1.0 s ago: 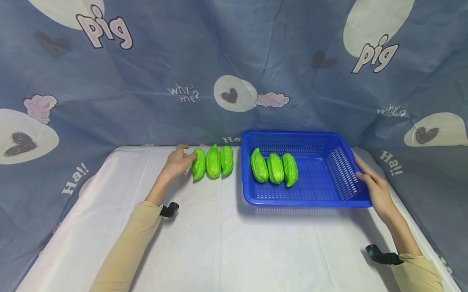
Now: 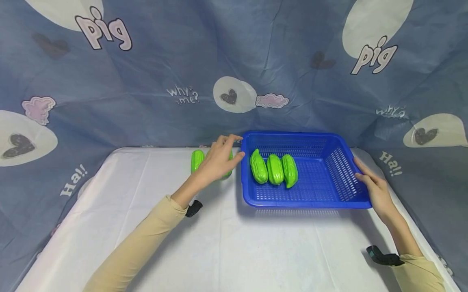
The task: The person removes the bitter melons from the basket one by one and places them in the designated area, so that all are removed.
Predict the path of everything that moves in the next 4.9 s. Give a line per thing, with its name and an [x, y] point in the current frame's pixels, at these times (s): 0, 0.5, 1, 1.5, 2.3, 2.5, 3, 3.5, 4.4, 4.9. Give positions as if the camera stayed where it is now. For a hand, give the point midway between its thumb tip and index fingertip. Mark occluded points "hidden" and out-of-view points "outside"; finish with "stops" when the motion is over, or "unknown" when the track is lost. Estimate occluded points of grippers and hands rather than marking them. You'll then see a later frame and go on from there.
green bitter melon: [259, 167] [259, 167] [259, 167] [259, 167] [262, 176] [262, 175] [264, 174] [271, 169] [267, 158] [246, 145]
left hand: [239, 146] [255, 152] [266, 162] [264, 177] [259, 172] [259, 172] [264, 170] [268, 171] [268, 157] [246, 142]

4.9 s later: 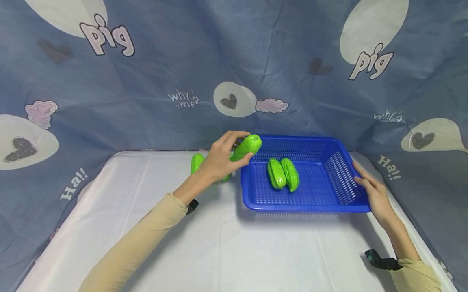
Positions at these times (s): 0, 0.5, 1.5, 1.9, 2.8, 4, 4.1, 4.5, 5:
green bitter melon: [246, 148] [222, 147] [196, 153] [190, 159] [184, 166] [184, 171] stops
left hand: [246, 145] [218, 138] [188, 138] [182, 143] [175, 151] [176, 158] stops

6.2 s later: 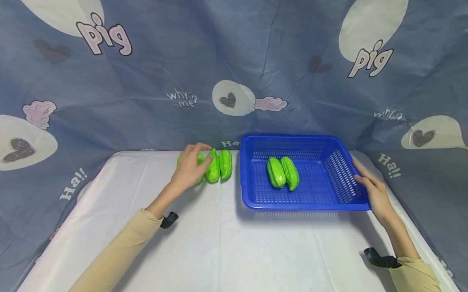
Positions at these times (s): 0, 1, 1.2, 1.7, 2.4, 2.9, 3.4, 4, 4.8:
left hand: [206, 152] [257, 166] [263, 166] [268, 169] [272, 176] [271, 171] [269, 168] [266, 172] [271, 173]

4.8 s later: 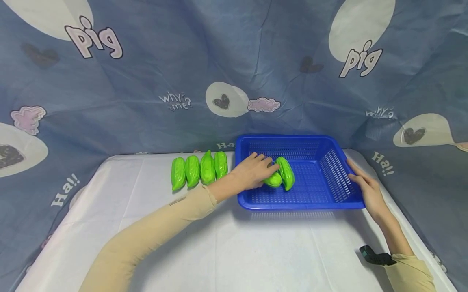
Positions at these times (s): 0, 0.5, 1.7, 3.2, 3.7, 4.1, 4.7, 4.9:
green bitter melon: [271, 177] [270, 167] [254, 156] [200, 153] [188, 155] [179, 159] [164, 167] [162, 169]
left hand: [266, 174] [266, 167] [249, 156] [198, 148] [183, 147] [172, 148] [155, 153] [153, 155]

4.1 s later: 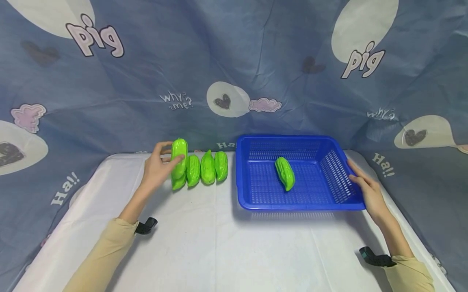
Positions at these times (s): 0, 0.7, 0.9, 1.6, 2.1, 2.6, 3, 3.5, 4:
green bitter melon: [179, 158] [164, 167] [163, 169] [164, 174] stops
left hand: [173, 147] [156, 153] [153, 155] [153, 162] [153, 163] [155, 162] [154, 162] [155, 158] [160, 155]

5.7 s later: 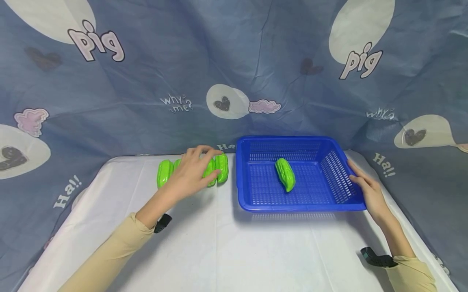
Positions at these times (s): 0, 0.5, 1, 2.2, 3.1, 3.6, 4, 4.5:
left hand: [217, 162] [239, 167] [252, 168] [281, 157] [297, 155] [298, 160] [289, 169] [287, 174]

